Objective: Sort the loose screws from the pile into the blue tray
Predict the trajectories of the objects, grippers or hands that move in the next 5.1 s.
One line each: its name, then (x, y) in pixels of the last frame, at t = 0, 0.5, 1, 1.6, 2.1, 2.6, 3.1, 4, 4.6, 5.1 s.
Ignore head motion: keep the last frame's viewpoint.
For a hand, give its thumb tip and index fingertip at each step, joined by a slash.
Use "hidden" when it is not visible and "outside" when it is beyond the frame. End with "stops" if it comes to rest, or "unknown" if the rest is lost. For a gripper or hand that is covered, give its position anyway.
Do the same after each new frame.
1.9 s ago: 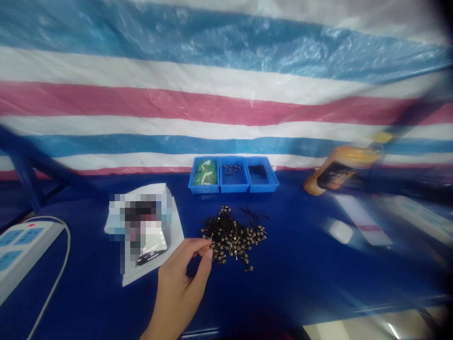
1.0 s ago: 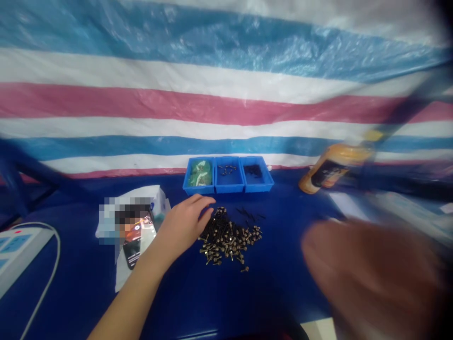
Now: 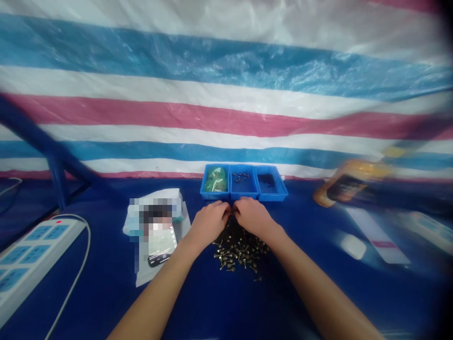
small dark screw: hidden (243, 208) (256, 213) (249, 205) (240, 215) (246, 192) hidden hidden hidden hidden
small dark screw: hidden hidden hidden hidden hidden hidden hidden (251, 202) (245, 211) (250, 207)
left hand: (226, 214)/(228, 216) (227, 209)/(229, 210) (231, 208)/(239, 206) (238, 211)/(241, 208) (244, 209)/(236, 215) (216, 192)/(226, 196) (230, 202)/(230, 204) (238, 209)/(240, 213) (246, 220)/(245, 215) (243, 214)/(248, 214)
right hand: (238, 210)/(237, 214) (247, 211)/(241, 211) (254, 208)/(263, 220) (251, 207)/(250, 206) (243, 218)/(239, 218) (248, 208)/(248, 200) (253, 216)/(252, 215) (255, 204)/(253, 200) (249, 209)/(250, 209) (253, 203)/(259, 218)

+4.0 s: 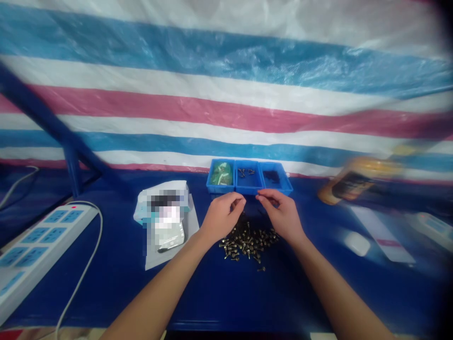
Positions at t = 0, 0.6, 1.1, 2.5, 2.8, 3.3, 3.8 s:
small dark screw: (256, 195) (250, 203) (256, 199) (250, 205) (250, 203) hidden hidden
left hand: (243, 201)/(245, 205) (251, 212)/(251, 207) (249, 206)/(253, 206) (248, 205)/(245, 217) (248, 203)/(245, 216) (248, 201)/(250, 204) (243, 203)/(244, 203)
right hand: (261, 197)/(258, 193) (254, 202)/(256, 202) (259, 196)/(264, 211) (252, 208)/(252, 205) (254, 203)/(254, 211) (276, 185)/(275, 189) (267, 214)/(268, 212)

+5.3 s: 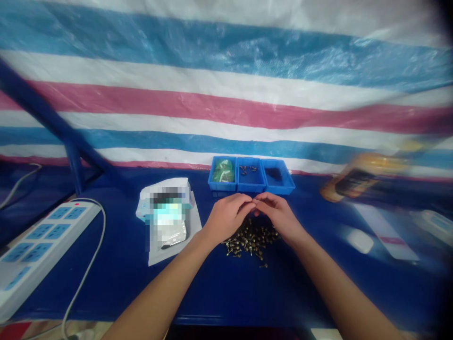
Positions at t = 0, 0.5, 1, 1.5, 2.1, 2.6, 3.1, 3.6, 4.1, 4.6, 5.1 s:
small dark screw: (253, 201) (254, 201) (267, 196) hidden hidden hidden hidden hidden hidden hidden hidden
small dark screw: hidden hidden hidden hidden hidden (265, 214) (260, 196) (253, 202) (252, 201) (253, 201) (253, 197)
left hand: (253, 204)/(255, 207) (251, 204)/(253, 205) (249, 204)/(252, 206) (248, 204)/(251, 207) (248, 204)/(251, 207) (248, 204)/(251, 207) (251, 205)/(253, 206) (256, 211)/(252, 205) (254, 208)/(250, 204) (254, 207)/(255, 203) (248, 202)/(249, 199)
right hand: (255, 201)/(254, 204) (255, 199)/(259, 212) (267, 197)/(270, 198) (271, 220)/(271, 220) (267, 217)/(267, 220) (267, 214)/(265, 216) (262, 200)/(261, 197) (257, 200)/(255, 199) (256, 201)/(256, 200) (257, 200)/(261, 202) (260, 196)/(256, 196)

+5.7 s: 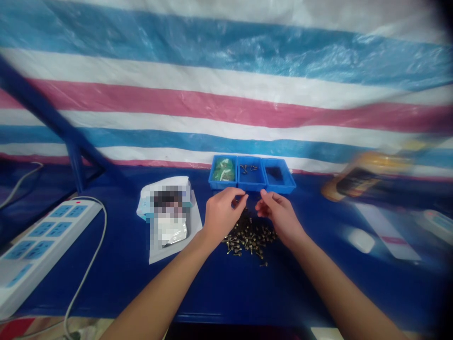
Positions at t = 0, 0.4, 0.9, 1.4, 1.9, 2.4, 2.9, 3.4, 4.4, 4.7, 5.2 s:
small dark screw: (263, 193) (262, 195) (270, 189) (253, 194) (262, 197) hidden hidden hidden hidden hidden hidden
small dark screw: hidden hidden hidden hidden hidden hidden hidden hidden hidden (278, 226) (274, 208)
left hand: (245, 197)/(244, 196) (244, 197)/(244, 196) (244, 196)/(244, 196) (248, 200)/(248, 199) (251, 202)/(251, 199) (246, 199)/(248, 199) (250, 202)/(252, 198) (251, 202)/(255, 203) (248, 199)/(251, 200) (248, 199)/(251, 200) (253, 203)/(256, 202)
right hand: (263, 191)/(263, 205) (263, 191)/(263, 198) (271, 185)/(275, 203) (258, 197)/(255, 193) (262, 194)/(265, 206) (268, 199)/(267, 199) (263, 201)/(260, 202) (259, 201)/(257, 204) (281, 228)/(277, 221) (279, 227)/(281, 228) (277, 211)/(277, 212)

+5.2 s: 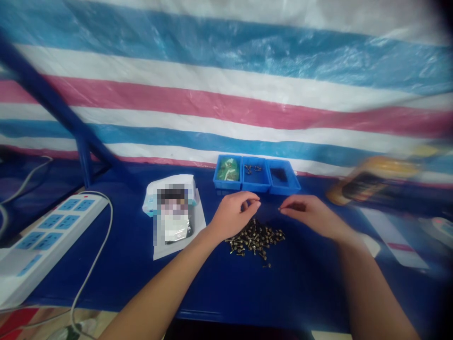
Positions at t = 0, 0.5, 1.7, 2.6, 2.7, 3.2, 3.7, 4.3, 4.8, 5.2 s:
small dark screw: (279, 209) (264, 208) (261, 196) hidden hidden hidden hidden hidden hidden hidden
small dark screw: hidden hidden hidden hidden (244, 199) (259, 190) (256, 198) (257, 201) (259, 196) (264, 195)
left hand: (258, 203)/(260, 202) (262, 206)/(262, 212) (255, 196)/(254, 197) (235, 193)/(238, 194) (236, 193)/(239, 194) (248, 199)/(252, 197) (257, 204)/(257, 199) (255, 203)/(257, 202) (257, 202)/(258, 200) (254, 200)/(256, 200)
right hand: (282, 212)/(281, 213) (266, 211)/(264, 211) (264, 199)/(264, 203) (245, 201)/(246, 202) (247, 200)/(248, 202) (264, 195)/(259, 192) (261, 197)/(260, 197) (258, 198)/(259, 202) (261, 195)/(267, 208) (265, 191)/(273, 211)

